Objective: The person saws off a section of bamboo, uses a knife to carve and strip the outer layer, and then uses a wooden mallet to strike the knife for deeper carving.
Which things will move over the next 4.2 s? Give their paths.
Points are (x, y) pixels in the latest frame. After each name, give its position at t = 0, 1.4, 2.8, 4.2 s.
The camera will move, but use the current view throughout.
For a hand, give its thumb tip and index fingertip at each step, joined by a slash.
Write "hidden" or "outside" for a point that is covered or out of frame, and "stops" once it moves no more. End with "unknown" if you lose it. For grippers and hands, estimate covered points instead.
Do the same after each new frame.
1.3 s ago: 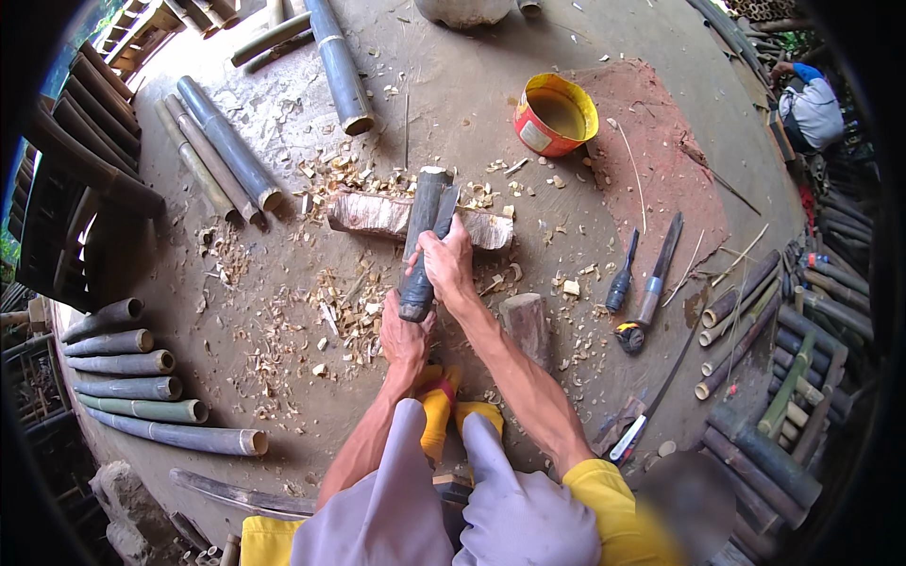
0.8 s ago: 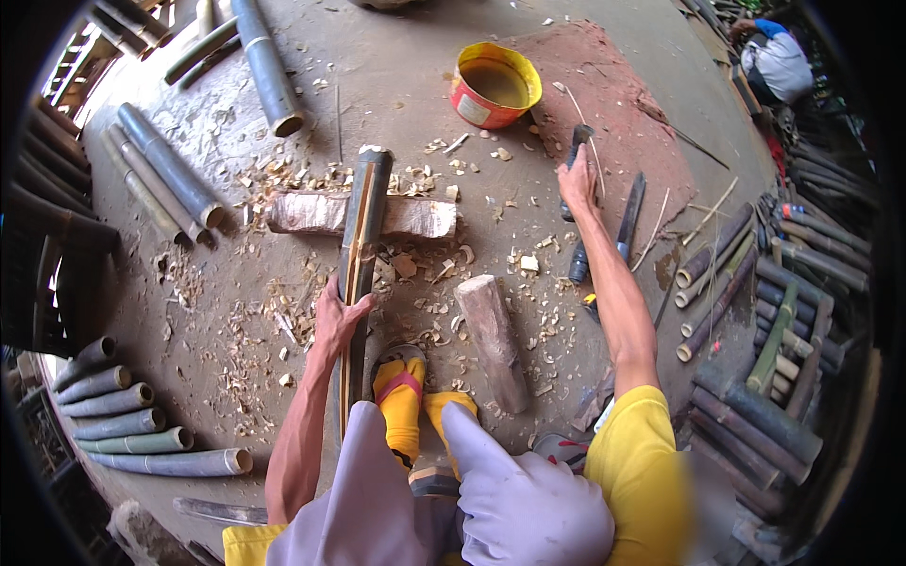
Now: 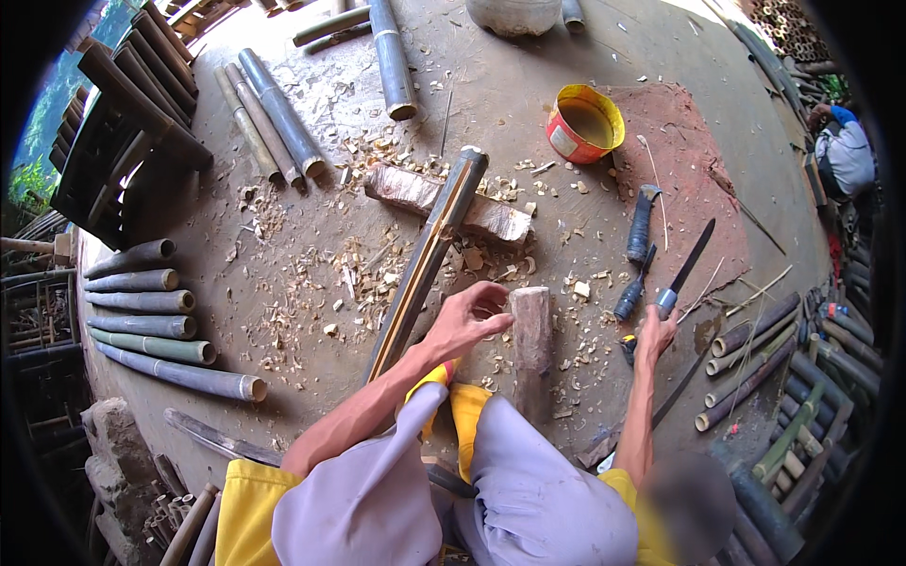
long knife with metal collar: (681, 277) (397, 290) (398, 301) (342, 184)
wooden log mallet: (531, 351) (552, 346) (459, 191) (539, 352)
left hand: (516, 320)/(513, 292) (416, 329)/(398, 318) (411, 342)/(394, 327) (361, 211)/(339, 211)
right hand: (654, 310)/(668, 310) (533, 368)/(571, 345) (467, 261)/(500, 176) (528, 384)/(567, 340)

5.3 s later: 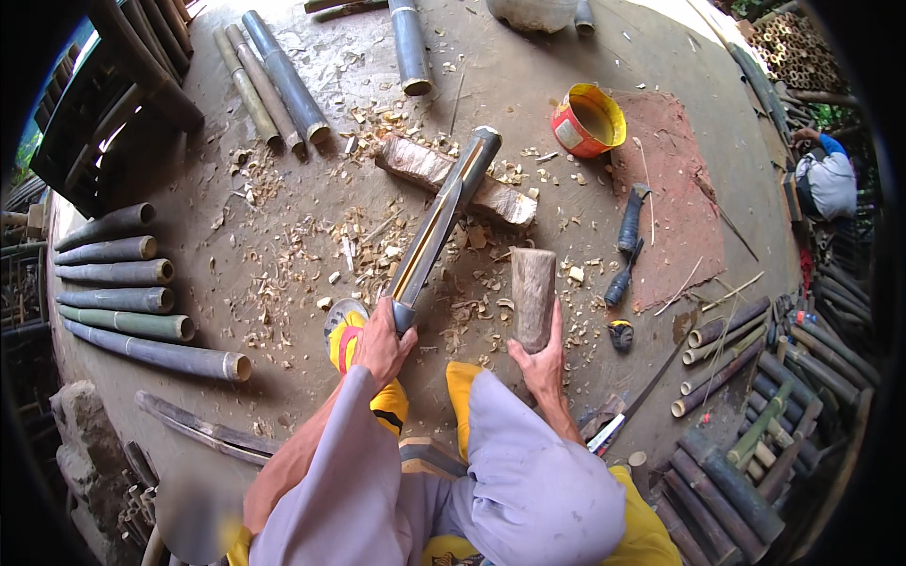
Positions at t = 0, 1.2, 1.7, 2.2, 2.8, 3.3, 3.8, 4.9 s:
long knife with metal collar: (412, 290) (399, 295) (403, 293) (471, 247) (483, 275) (680, 269) (664, 269) (664, 269)
wooden log mallet: (532, 300) (489, 206) (462, 223) (528, 306) (527, 318) (526, 331) stops
narrow knife with black handle: (623, 277) (623, 277) (623, 277) (623, 277) (623, 277) (623, 277) (615, 276) (472, 285)
left hand: (412, 329)/(392, 309) (398, 326)/(381, 311) (398, 328)/(380, 313) (512, 275)/(502, 279) (485, 294)/(482, 327) (308, 359)/(300, 346) (304, 401)/(291, 388) unknown
right hand: (513, 341)/(563, 296) (480, 255)/(535, 198) (470, 272)/(497, 207) (511, 342)/(551, 304) (489, 274)/(488, 251) (655, 294)/(678, 276) (619, 269)/(635, 264) (484, 342)/(497, 312)

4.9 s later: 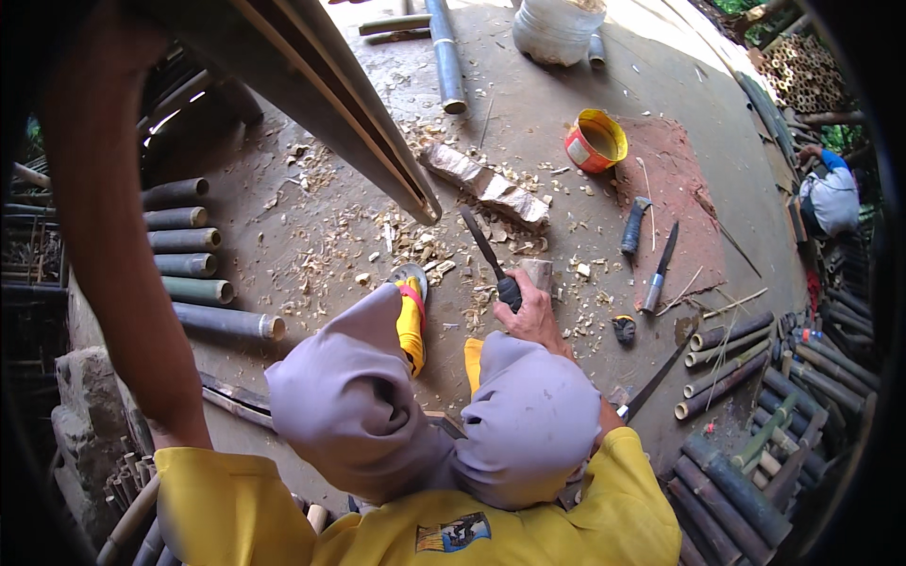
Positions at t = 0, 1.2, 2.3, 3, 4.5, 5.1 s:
dark slotted bamboo pole: hidden (383, 117) (252, 143) (258, 142) (245, 169) (212, 204)
narrow knife with black handle: (494, 265) (455, 276) (431, 282) (428, 280) (635, 285) (635, 285)
right hand: (502, 305)/(514, 282) (446, 291)/(455, 280) (438, 295)/(446, 286) (434, 299)/(446, 293) (460, 273)/(462, 241) (457, 267)/(453, 260)

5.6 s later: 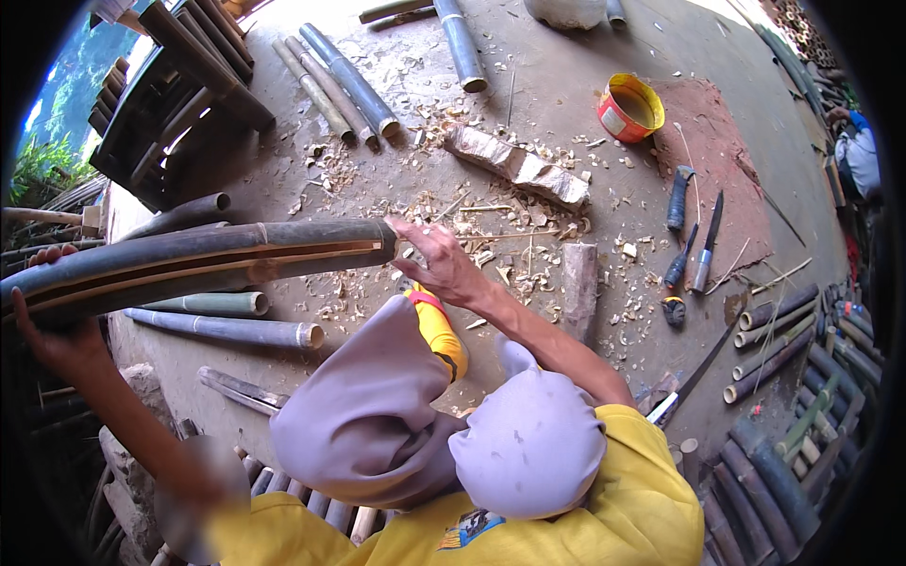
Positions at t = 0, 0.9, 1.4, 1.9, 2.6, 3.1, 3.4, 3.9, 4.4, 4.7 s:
dark slotted bamboo pole: (177, 265) (188, 316) (193, 236) (252, 118) (248, 196) (286, 232) (352, 205) (515, 173) (405, 186) (407, 154)
long thin bamboo strip: (487, 234) (524, 209) (524, 209) (524, 209) (532, 216) (696, 234) hidden hidden hidden hidden
left hand: (23, 302)/(37, 259) (82, 376)/(76, 296) (35, 324)/(74, 166) (370, 181)/(332, 113) (132, 196)/(148, 122) (138, 254)/(136, 178) (234, 211)/(244, 154) (327, 195)/(361, 162) (261, 205)/(288, 148) (283, 169)/(329, 133)
right hand: (401, 261)/(396, 229) (414, 297)/(396, 279) (426, 256)/(412, 237) (496, 263)/(496, 253) (513, 212)/(513, 207) (717, 256)/(723, 238) (644, 263)/(627, 253) (822, 336)/(869, 284) (784, 244)/(771, 222) (731, 220)/(713, 224)

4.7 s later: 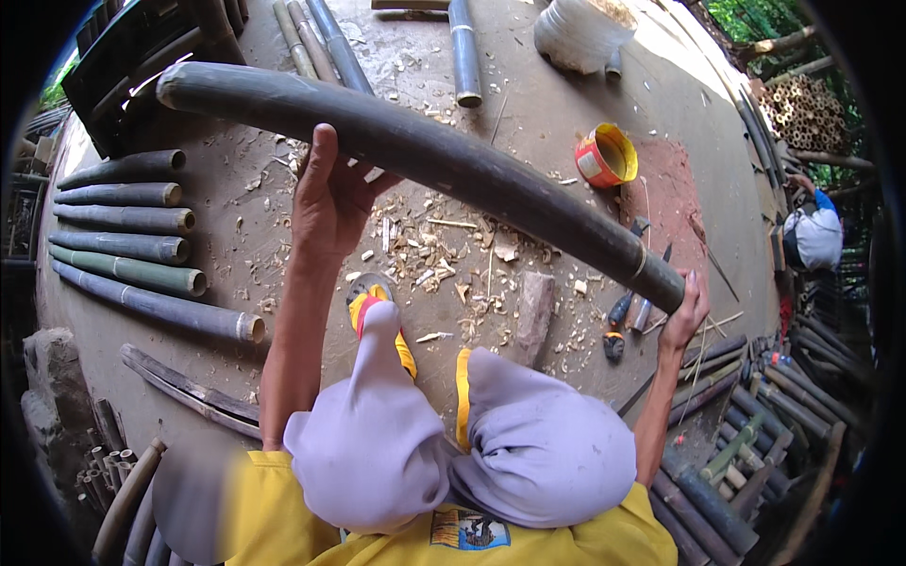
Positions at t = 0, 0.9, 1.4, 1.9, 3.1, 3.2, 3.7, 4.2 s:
dark slotted bamboo pole: (432, 156) (473, 250) (455, 260) (484, 258) (243, 259) (234, 245) (331, 165) (330, 193)
thin bamboo sliver: hidden hidden hidden (381, 242) (532, 248) (646, 250) hidden hidden
left hand: (300, 133)/(355, 109) (386, 211)/(403, 210) (375, 229)/(385, 232) (389, 243)/(401, 249) (153, 247)/(150, 217) (182, 242)/(167, 200) (372, 193)/(372, 197) (361, 220)/(346, 218)
right hand: (696, 277)/(678, 278) (636, 348)/(643, 311) (633, 363)/(638, 320) (640, 348)/(659, 314) (555, 270)/(555, 266) (645, 312)/(648, 311) (457, 327)/(467, 283) (382, 293)/(390, 259)

